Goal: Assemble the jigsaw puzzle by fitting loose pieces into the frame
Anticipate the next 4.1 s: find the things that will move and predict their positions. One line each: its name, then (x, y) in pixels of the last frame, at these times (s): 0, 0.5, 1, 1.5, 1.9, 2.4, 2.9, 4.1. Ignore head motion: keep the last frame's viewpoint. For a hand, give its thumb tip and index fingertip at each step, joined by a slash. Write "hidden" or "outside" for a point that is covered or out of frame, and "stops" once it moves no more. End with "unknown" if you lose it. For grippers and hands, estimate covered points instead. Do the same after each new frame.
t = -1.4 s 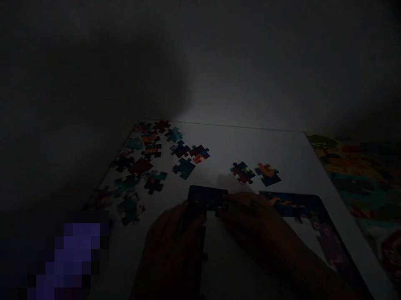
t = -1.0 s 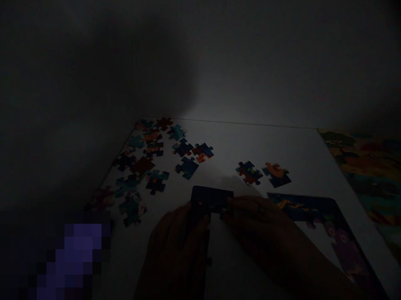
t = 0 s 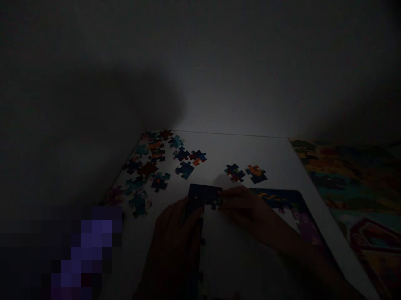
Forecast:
dark puzzle piece with green and red marks: (234, 172) (234, 172) (234, 172) (232, 171) (234, 188) (225, 195) (226, 193) (236, 161)
blue puzzle piece with orange figure: (256, 173) (256, 173) (256, 173) (256, 173) (256, 173) (256, 173) (256, 173) (243, 175)
right hand: (226, 211)/(218, 211) (259, 171)/(253, 167) (278, 167)/(267, 156) (230, 178)/(234, 168) (239, 193)/(239, 181) (232, 196)/(227, 193) (231, 202)/(225, 188) (248, 182)/(247, 165)

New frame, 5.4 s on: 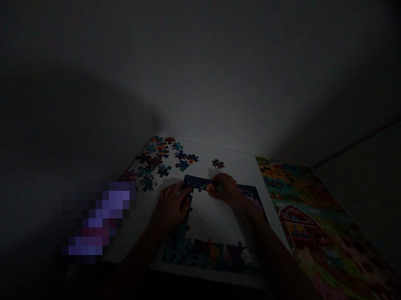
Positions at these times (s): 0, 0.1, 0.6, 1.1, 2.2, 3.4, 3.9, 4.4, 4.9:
dark puzzle piece with green and red marks: (217, 164) (217, 164) (217, 164) (217, 164) (218, 186) (221, 186) (225, 177) (209, 162) (209, 162)
left hand: (186, 198)/(191, 189) (187, 197)/(191, 189) (187, 197)/(191, 189) (186, 195)/(190, 186) (209, 193)/(210, 184) (215, 181)/(220, 175) (208, 184)/(211, 181) (214, 193)/(217, 182) unknown
right hand: (210, 190)/(212, 181) (210, 190)/(211, 182) (210, 190)/(207, 187) (235, 167)/(233, 162) (221, 185)/(221, 183) (230, 193)/(227, 182) (228, 176)/(231, 175) (183, 166)/(186, 163) (181, 173)/(180, 165)

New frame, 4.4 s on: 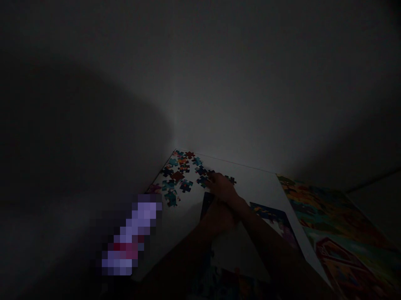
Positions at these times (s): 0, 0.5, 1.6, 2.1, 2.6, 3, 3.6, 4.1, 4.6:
blue edge puzzle piece: (202, 182) (206, 182) (251, 205) (253, 204) (254, 203) (253, 203) (225, 172) (240, 187) (241, 198)
right hand: (205, 182)/(207, 179) (204, 189)/(202, 181) (259, 198)/(249, 191) (263, 202)/(252, 191) (259, 204)/(254, 192) (260, 202)/(257, 192) (315, 187)/(304, 189) (278, 188)/(273, 189) (263, 195)/(259, 193)

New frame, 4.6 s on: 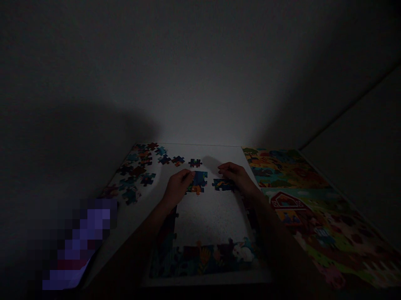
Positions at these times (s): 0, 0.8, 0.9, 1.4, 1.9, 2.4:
blue edge puzzle piece: (199, 179) (210, 181) (211, 181) (207, 182) (207, 185) (205, 186)
left hand: (195, 172)/(193, 182) (204, 187)/(202, 193) (203, 186)/(201, 193) (197, 181)/(202, 182) (201, 193)/(203, 182) (205, 194)/(206, 180)
right hand: (220, 171)/(219, 169) (211, 177)/(210, 178) (211, 177)/(209, 177) (211, 183)/(206, 173) (209, 183)/(207, 179) (209, 182)/(206, 181)

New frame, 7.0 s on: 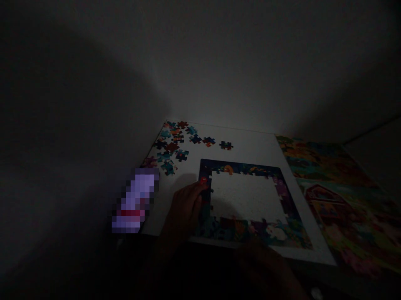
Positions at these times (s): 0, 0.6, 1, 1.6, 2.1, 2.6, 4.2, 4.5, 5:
left hand: (200, 199)/(207, 186) (212, 208)/(208, 185) (215, 217)/(209, 184) (217, 220)/(210, 185) (215, 217)/(211, 186) (209, 211)/(212, 188) (208, 206)/(207, 194) (204, 202)/(210, 190) (203, 199)/(209, 190)

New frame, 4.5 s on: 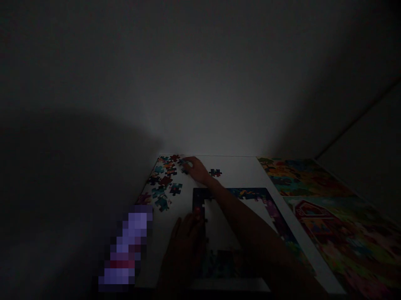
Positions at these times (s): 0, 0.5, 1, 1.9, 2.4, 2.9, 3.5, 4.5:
left hand: (200, 236)/(205, 221) (198, 232)/(203, 221) (199, 231)/(202, 217) (194, 227)/(199, 213) (194, 230)/(200, 212) (196, 229)/(198, 211) (200, 230)/(201, 212) (199, 232)/(200, 214)
right hand: (183, 164)/(181, 160) (223, 174)/(221, 168) (225, 174)/(221, 173) (225, 174)/(222, 173) (218, 166)/(214, 165) (177, 164)/(181, 159) (145, 198)/(143, 184) (213, 181)/(211, 174)

